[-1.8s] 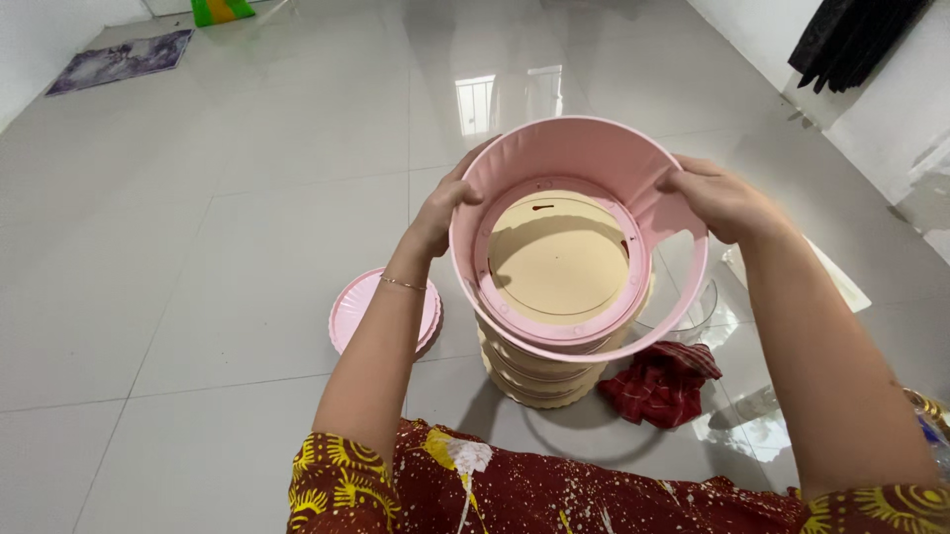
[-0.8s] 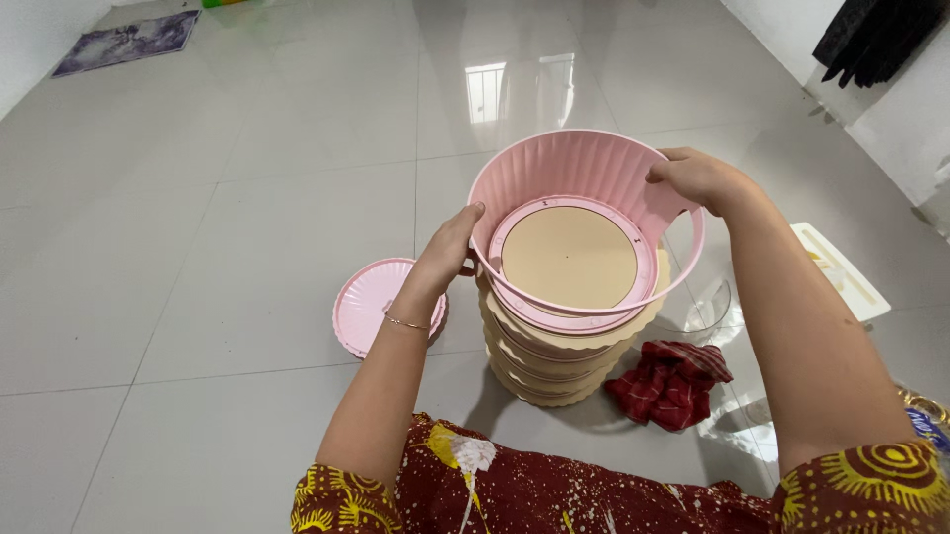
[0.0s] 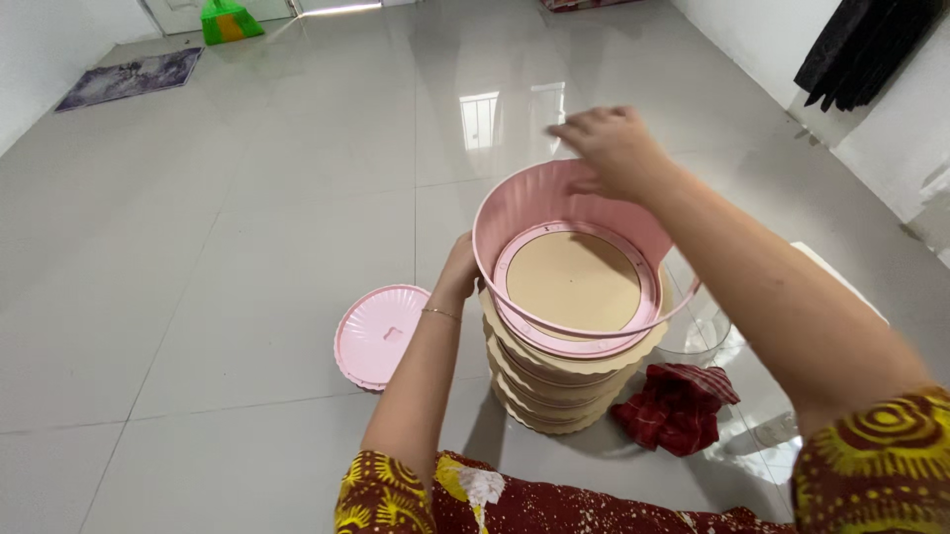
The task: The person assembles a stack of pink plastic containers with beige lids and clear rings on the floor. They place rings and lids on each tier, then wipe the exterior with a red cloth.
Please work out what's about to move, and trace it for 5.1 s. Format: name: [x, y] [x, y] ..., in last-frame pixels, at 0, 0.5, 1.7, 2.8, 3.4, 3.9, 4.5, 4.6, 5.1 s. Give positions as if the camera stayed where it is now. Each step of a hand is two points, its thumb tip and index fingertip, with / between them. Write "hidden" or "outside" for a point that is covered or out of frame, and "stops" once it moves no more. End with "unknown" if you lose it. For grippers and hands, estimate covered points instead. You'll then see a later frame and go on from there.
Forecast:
clear curved plastic panel: [701, 335] [701, 335] [701, 335] [705, 340] [813, 103] [688, 170] [619, 268] [602, 260] [581, 283]
left hand: [493, 231]/[502, 241] [504, 235]/[508, 254] [464, 253]/[476, 248] [480, 292]/[459, 270] [471, 262]/[451, 233] [590, 242]/[580, 191] [571, 217]/[569, 210] [528, 214]/[529, 186] [476, 287]/[473, 264]
right hand: [563, 202]/[547, 131] [513, 198]/[530, 181] [688, 146]/[696, 139] [686, 334]/[674, 331] [862, 114]/[844, 126] [757, 148]/[744, 157] [633, 249]/[628, 215] [624, 247]/[621, 236] [597, 258]/[592, 258]

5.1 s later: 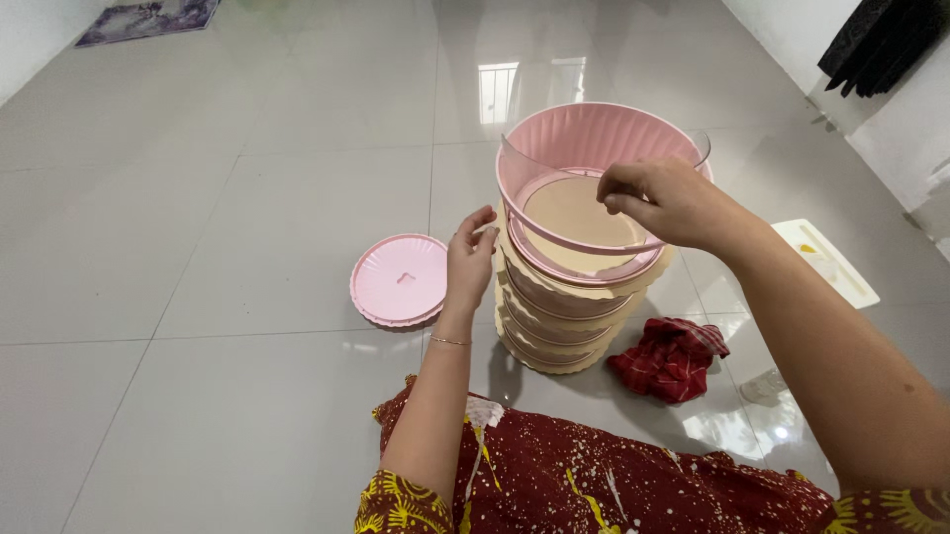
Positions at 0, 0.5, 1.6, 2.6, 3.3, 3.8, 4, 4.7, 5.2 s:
clear curved plastic panel: [597, 220] [584, 240] [585, 257] [583, 272] stops
pink scalloped lid: [404, 279] [404, 279] [404, 279] [404, 279] [401, 278] [391, 258] [355, 229] [566, 132] [391, 101]
red checked cloth: [668, 357] [668, 357] [668, 357] [668, 357] [668, 357] [649, 357] [689, 324] [529, 177] [649, 105]
left hand: [492, 229]/[491, 209] [502, 235]/[502, 214] [506, 230]/[506, 218] [491, 234]/[491, 217] [402, 299]/[404, 307] [381, 300]/[373, 292] [339, 287]/[328, 273] [464, 188]/[494, 185] [330, 198]/[344, 179]
right hand: [614, 201]/[608, 201] [606, 227]/[596, 230] [616, 238]/[604, 245] [680, 220]/[671, 200] [677, 338]/[684, 332] [640, 362]/[657, 329] [694, 329]/[712, 316] [497, 234]/[485, 186] [645, 105]/[647, 63]

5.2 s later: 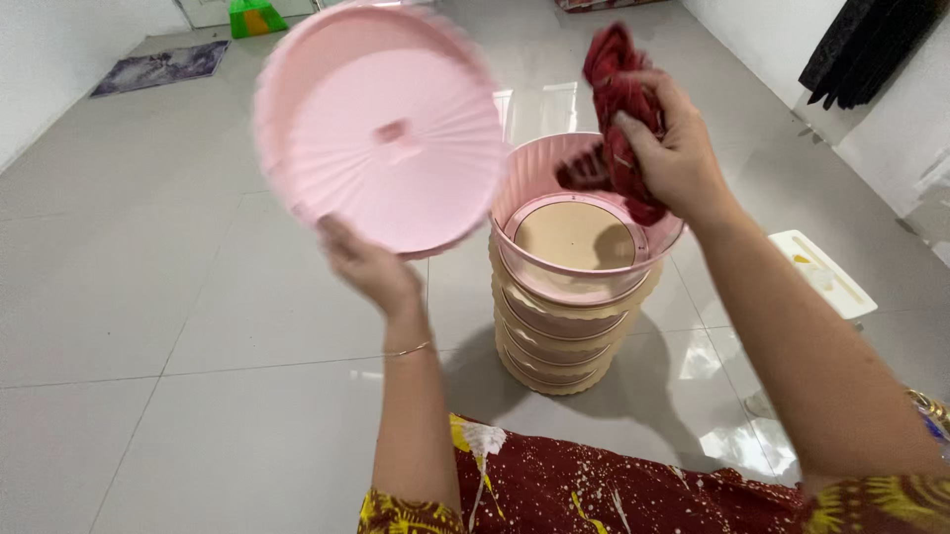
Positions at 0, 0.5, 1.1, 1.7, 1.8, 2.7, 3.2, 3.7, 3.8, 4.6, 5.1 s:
pink scalloped lid: [384, 132] [404, 318] [419, 320] [419, 320] [419, 320] [419, 320] [419, 320] [418, 330] [419, 331] [479, 52] [609, 175]
red checked cloth: [622, 126] [609, 200] [597, 208] [579, 236] [553, 231] [583, 217] [753, 140] [663, 376] [656, 376] [663, 373] [663, 373]
left hand: [328, 226]/[342, 207] [383, 351]/[392, 355] [492, 246]/[493, 233] [493, 242]/[499, 230] [495, 242]/[501, 229] [495, 243]/[499, 232] [494, 335]/[459, 316] [450, 358]/[445, 356] [447, 361]/[441, 355] [439, 152]/[424, 116] [523, 183]/[489, 162]
right hand: [623, 126]/[622, 87] [592, 198]/[587, 176] [573, 243]/[570, 199] [578, 255]/[569, 248] [557, 253]/[536, 237] [578, 230]/[571, 223] [777, 133]/[770, 99] [670, 353]/[697, 339] [673, 354]/[706, 340] [681, 213]/[715, 171] [706, 148]/[701, 153]

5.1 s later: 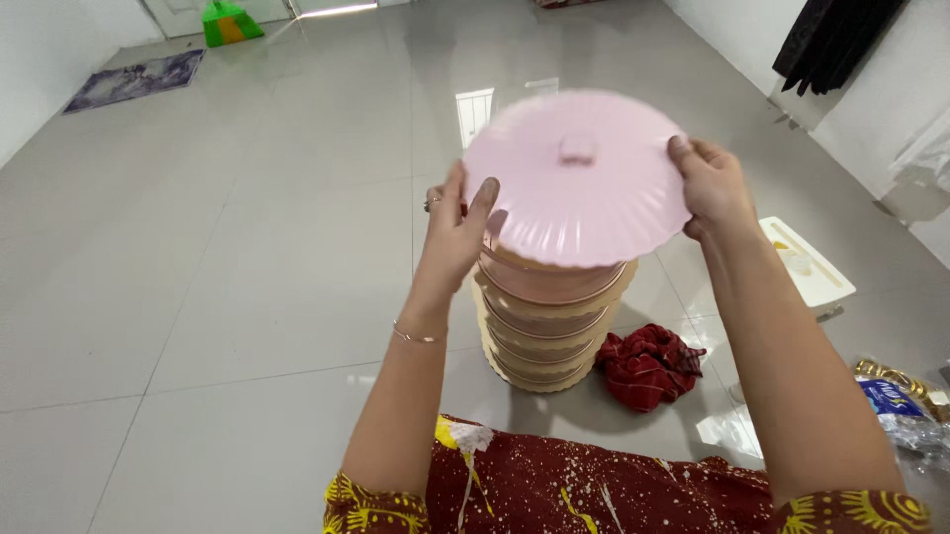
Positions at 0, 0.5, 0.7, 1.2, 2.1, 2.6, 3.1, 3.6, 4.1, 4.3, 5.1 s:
pink scalloped lid: [576, 175] [555, 201] [550, 200] [550, 188] stops
red checked cloth: [649, 366] [649, 366] [649, 366] [649, 366] [608, 190] [613, 174] [530, 177] [566, 217] [504, 167] [543, 123] [542, 256]
left hand: [493, 186]/[459, 165] [499, 225]/[476, 206] [489, 210]/[473, 198] [557, 222]/[526, 180] [524, 195]/[523, 166] [520, 192]/[525, 161] [462, 169]/[490, 179] [476, 189]/[460, 171] [466, 200]/[462, 174] [465, 189]/[459, 172] [460, 192]/[457, 174]
right hand: [675, 141]/[671, 146] [628, 167]/[654, 155] [627, 173]/[628, 160] [642, 287]/[673, 265] [564, 247]/[575, 204] [579, 223]/[583, 195] [502, 181]/[506, 158] [571, 254]/[569, 236] [491, 172]/[490, 156] [539, 123]/[535, 111] [525, 309]/[515, 291]

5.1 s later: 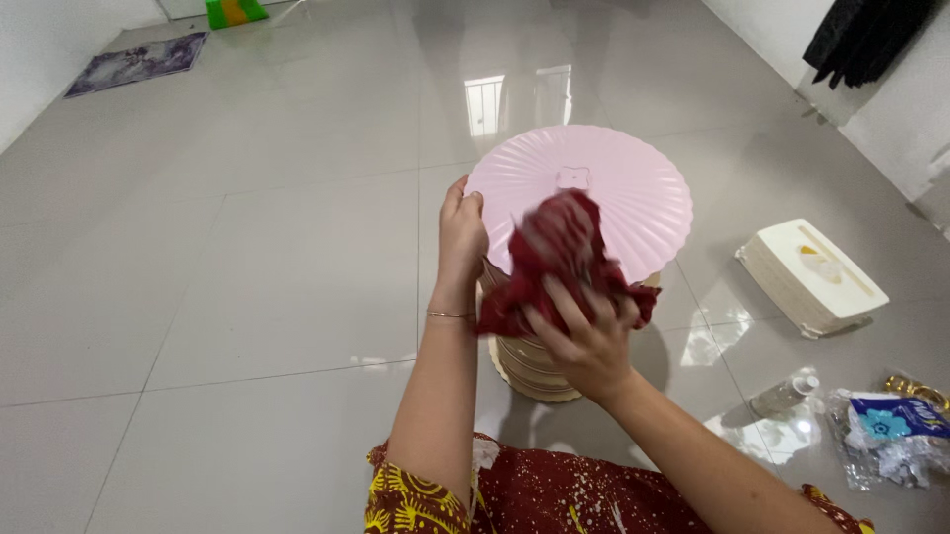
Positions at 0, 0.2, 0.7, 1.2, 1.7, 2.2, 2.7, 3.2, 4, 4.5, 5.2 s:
pink ribbed container tier: [573, 274] [573, 274] [573, 274] [569, 190] [564, 144] [571, 147] [566, 151] [561, 140] [540, 143] [543, 139] [544, 170]
clear curved plastic panel: [567, 305] [567, 305] [567, 305] [567, 205] [561, 153] [567, 156] [563, 161] [559, 150] [543, 150] [543, 148] [541, 183]
pink scalloped lid: [576, 202] [576, 202] [576, 202] [571, 129] [565, 92] [573, 93] [568, 96] [562, 85] [540, 93] [542, 85] [548, 111]
red checked cloth: [564, 270] [624, 326] [690, 271] [666, 195] [652, 161] [633, 214] [645, 252] [637, 268] [602, 231] [622, 216] [618, 240]
stack of pink and beige containers: [546, 350] [546, 350] [546, 350] [566, 292] [559, 266] [559, 268] [558, 270] [557, 264] [544, 260] [546, 262] [533, 281]
left hand: [475, 196]/[472, 176] [469, 197]/[469, 178] [470, 242]/[460, 216] [499, 213]/[477, 199] [492, 172]/[485, 165] [488, 170]/[487, 159] [483, 173]/[491, 164] [479, 170]/[483, 159] [553, 184]/[488, 170] [528, 180]/[482, 170] [489, 199]/[463, 175]
right hand: [544, 325]/[534, 307] [587, 335]/[587, 311] [683, 270]/[697, 247] [668, 184]/[664, 168] [641, 168]/[660, 145] [604, 229]/[650, 211] [635, 256]/[657, 242] [609, 297]/[637, 268] [550, 265]/[572, 243] [615, 225]/[624, 214] [614, 243]/[618, 232]

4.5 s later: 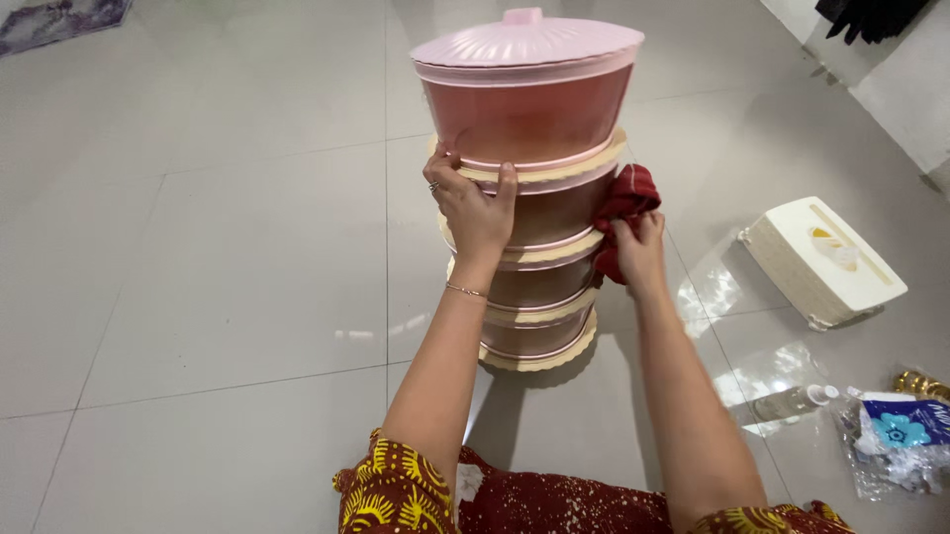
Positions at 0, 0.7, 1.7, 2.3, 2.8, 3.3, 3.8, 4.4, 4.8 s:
pink ribbed container tier: [527, 116] [530, 157] [532, 135] [561, 145] [588, 177] [596, 218] stops
clear curved plastic panel: [527, 126] [525, 174] [532, 148] [562, 160] [599, 189] [608, 237] stops
pink scalloped lid: [525, 42] [534, 82] [531, 63] [557, 67] [597, 88] [612, 128] stops
red checked cloth: [623, 212] [617, 240] [620, 244] [658, 231] [691, 240] [688, 254] [591, 320] [650, 312] [570, 312]
stack of pink and beige containers: [531, 270] [517, 290] [537, 275] [564, 277] [578, 286] [569, 298] [564, 288] stops
left hand: [510, 168]/[456, 156] [463, 192]/[434, 161] [545, 208]/[487, 187] [482, 168]/[456, 134] [538, 205]/[489, 167] [545, 244]/[503, 208] [527, 234]/[503, 199] stops
right hand: [613, 222]/[624, 208] [612, 242]/[615, 229] [574, 264]/[606, 238] [642, 242]/[657, 219] [675, 248]/[694, 224] [665, 260]/[681, 240] [536, 328]/[549, 316] [606, 337]/[615, 312] [531, 329]/[532, 301]

